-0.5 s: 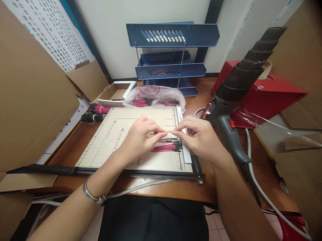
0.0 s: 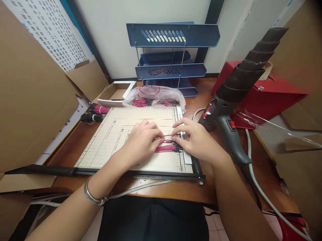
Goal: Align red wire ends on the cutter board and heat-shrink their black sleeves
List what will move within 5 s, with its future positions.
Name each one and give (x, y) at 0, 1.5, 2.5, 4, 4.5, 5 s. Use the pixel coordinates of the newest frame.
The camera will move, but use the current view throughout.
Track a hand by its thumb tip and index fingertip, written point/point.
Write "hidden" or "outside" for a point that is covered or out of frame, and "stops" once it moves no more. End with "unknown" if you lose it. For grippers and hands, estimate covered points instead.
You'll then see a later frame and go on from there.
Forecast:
left hand: (164, 138)/(163, 142) (167, 140)/(160, 141) (161, 138)/(157, 136) (157, 104)/(156, 107) (165, 99)/(165, 99) (169, 146)/(164, 127)

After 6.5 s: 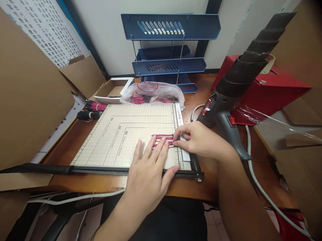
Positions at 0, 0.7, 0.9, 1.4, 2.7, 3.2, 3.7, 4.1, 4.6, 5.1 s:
left hand: (177, 165)/(170, 143) (178, 164)/(171, 140) (183, 165)/(174, 139) (170, 142)/(169, 125) (178, 148)/(173, 130) (180, 150)/(173, 131) (173, 145)/(171, 127) (175, 147)/(172, 130) (177, 149)/(173, 130) (170, 152)/(169, 129)
right hand: (176, 142)/(175, 144) (178, 138)/(176, 141) (177, 135)/(174, 136) (177, 132)/(175, 133) unknown

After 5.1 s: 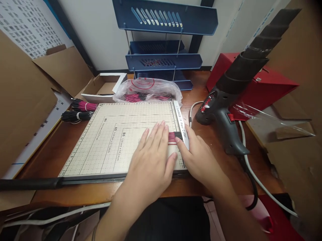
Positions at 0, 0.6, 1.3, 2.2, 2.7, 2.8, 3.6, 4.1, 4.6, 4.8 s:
left hand: (174, 152)/(170, 128) (171, 153)/(169, 133) (174, 156)/(170, 135) (186, 173)/(170, 137) stops
right hand: (179, 137)/(181, 125) (183, 134)/(181, 122) (179, 130)/(176, 123) (180, 134)/(181, 121) (183, 145)/(181, 126) (183, 145)/(181, 127) (182, 135)/(183, 124) (179, 128)/(182, 118) (180, 128)/(181, 120) (179, 129)/(181, 120)

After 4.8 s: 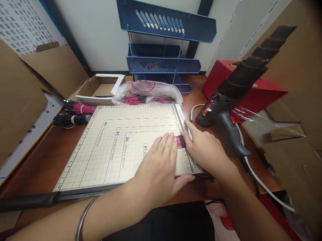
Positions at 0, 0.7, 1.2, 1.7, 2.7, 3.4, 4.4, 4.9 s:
left hand: (195, 177)/(177, 140) (196, 176)/(177, 140) (203, 189)/(178, 139) (205, 190)/(179, 140) (202, 187)/(179, 140) (205, 195)/(179, 139) (204, 190)/(180, 140) (202, 190)/(181, 141)
right hand: (185, 132)/(184, 123) (184, 131)/(184, 122) (185, 137)/(186, 127) (185, 136)/(185, 125) (187, 135)/(185, 127) (196, 133)/(192, 126) (191, 136)/(186, 124) (189, 138)/(184, 124)

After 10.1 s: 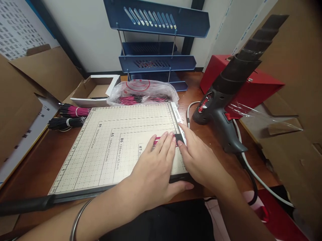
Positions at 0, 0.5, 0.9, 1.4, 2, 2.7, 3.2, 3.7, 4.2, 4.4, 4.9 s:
left hand: (196, 187)/(178, 141) (197, 187)/(179, 140) (197, 187)/(178, 140) (197, 186)/(180, 140) (170, 138)/(168, 141) (172, 137)/(169, 141) (173, 145)/(168, 148) (173, 143)/(170, 148) (176, 144)/(169, 150) (175, 147)/(169, 150) (173, 170)/(165, 146)
right hand: (182, 141)/(178, 124) (183, 138)/(180, 126) (185, 133)/(182, 122) (194, 130)/(189, 122) (185, 143)/(183, 125) (185, 145)/(183, 125) (190, 145)/(183, 125) (189, 145)/(183, 126) (185, 144)/(183, 126) (184, 142)/(183, 128) (184, 140)/(182, 127)

